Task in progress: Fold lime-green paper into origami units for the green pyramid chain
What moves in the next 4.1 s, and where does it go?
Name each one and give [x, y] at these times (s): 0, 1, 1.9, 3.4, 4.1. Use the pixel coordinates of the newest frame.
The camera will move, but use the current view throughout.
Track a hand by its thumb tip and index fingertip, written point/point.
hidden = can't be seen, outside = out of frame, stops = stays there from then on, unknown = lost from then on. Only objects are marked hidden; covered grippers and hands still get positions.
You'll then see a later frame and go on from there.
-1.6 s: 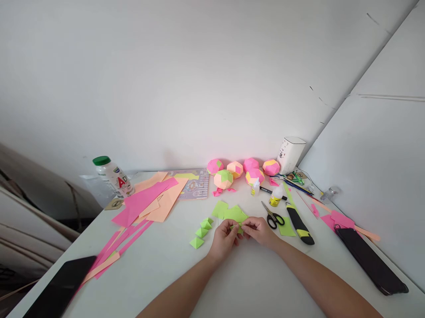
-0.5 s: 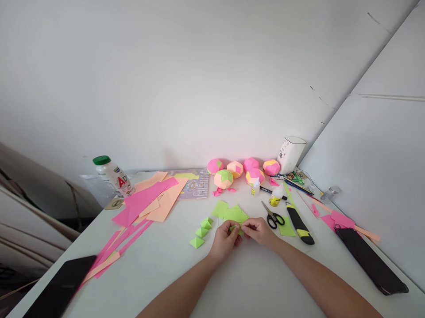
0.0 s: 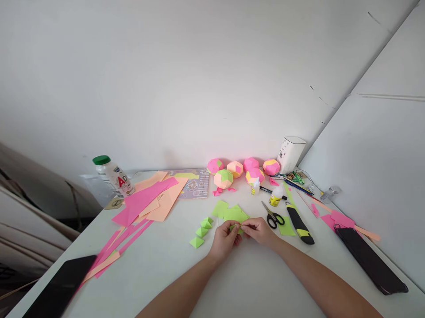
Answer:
left hand: [241, 224]/[240, 227] [242, 226]/[238, 231] [235, 219]/[231, 237] [234, 219]/[234, 230] [236, 221]/[234, 231]
right hand: [242, 227]/[241, 234] [242, 228]/[243, 237] [244, 224]/[246, 231] [242, 230]/[238, 225] [244, 229]/[239, 226]

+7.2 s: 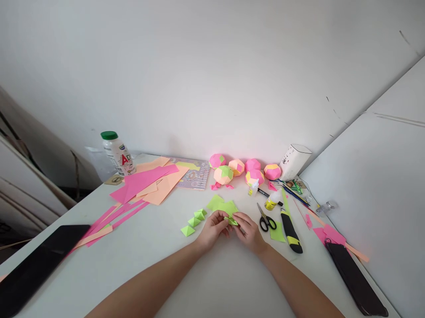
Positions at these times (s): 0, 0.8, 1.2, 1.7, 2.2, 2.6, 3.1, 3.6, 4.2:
left hand: [231, 219]/[228, 218] [232, 221]/[231, 217] [231, 217]/[229, 214] [233, 219]/[230, 218] [231, 223]/[232, 217] [232, 229]/[234, 217] [231, 229]/[235, 217] [235, 225]/[234, 228] [236, 227]/[232, 232]
right hand: [237, 225]/[231, 215] [238, 226]/[230, 218] [237, 229]/[229, 221] [236, 229]/[227, 228] [235, 226]/[232, 228] [234, 225]/[235, 227] [234, 226]/[233, 222] [235, 223]/[238, 224] [235, 225]/[238, 229]

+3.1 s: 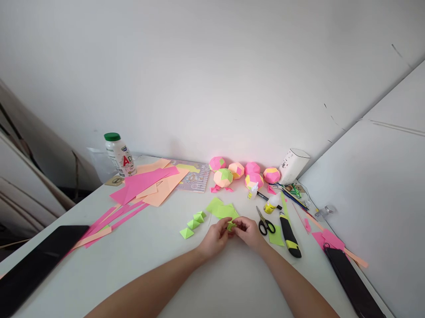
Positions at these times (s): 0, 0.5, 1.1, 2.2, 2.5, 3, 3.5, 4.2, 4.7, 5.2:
left hand: [230, 232]/[234, 221] [234, 228]/[233, 232] [235, 230]/[231, 235] [237, 230]/[229, 233] [236, 233]/[228, 233] [231, 225]/[222, 227] [233, 233]/[229, 233] [232, 222]/[228, 225] [232, 219]/[227, 224] [233, 220]/[231, 222]
right hand: [233, 229]/[232, 225] [235, 226]/[237, 227] [235, 228]/[237, 233] [236, 233]/[237, 234] [236, 234]/[236, 235] [237, 229]/[238, 230] [233, 232]/[237, 235] [234, 229]/[237, 232] [232, 233]/[236, 233] [234, 227]/[231, 230]

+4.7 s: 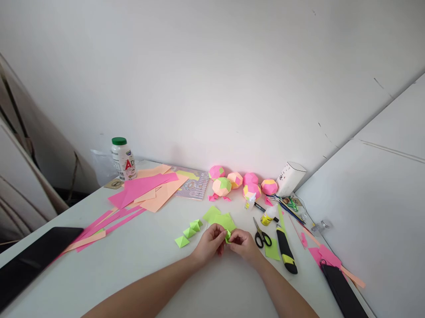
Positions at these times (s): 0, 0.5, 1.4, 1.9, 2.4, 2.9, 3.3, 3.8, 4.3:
left hand: [228, 229]/[223, 234] [229, 230]/[227, 232] [229, 235]/[232, 231] [229, 234]/[232, 233] [229, 234]/[232, 234] [229, 233]/[232, 235] [230, 233]/[228, 241] [230, 234]/[229, 240] [228, 231]/[228, 237]
right hand: [227, 244]/[231, 244] [229, 238]/[227, 240] [228, 239]/[229, 242] [228, 240]/[229, 240] [229, 239]/[228, 237] stops

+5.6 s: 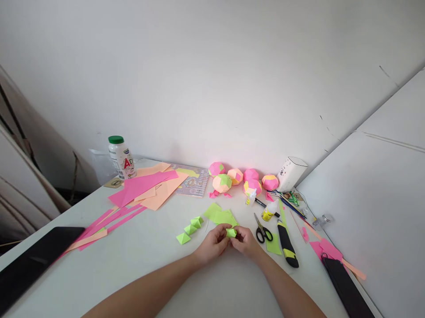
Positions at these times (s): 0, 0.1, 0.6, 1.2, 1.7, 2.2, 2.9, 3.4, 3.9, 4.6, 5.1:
left hand: [233, 237]/[232, 230] [233, 237]/[232, 230] [233, 239]/[234, 232] [233, 239]/[233, 230] [231, 245]/[235, 232] [229, 246]/[234, 233] [233, 238]/[232, 231] stops
right hand: [229, 239]/[230, 238] [229, 240]/[229, 239] [230, 243]/[227, 240] [232, 243]/[229, 241] [231, 244]/[228, 242] [233, 243]/[231, 243] [233, 242]/[232, 242] [232, 243]/[231, 243] [232, 242]/[231, 242] [230, 236]/[234, 243] [232, 231]/[236, 243]

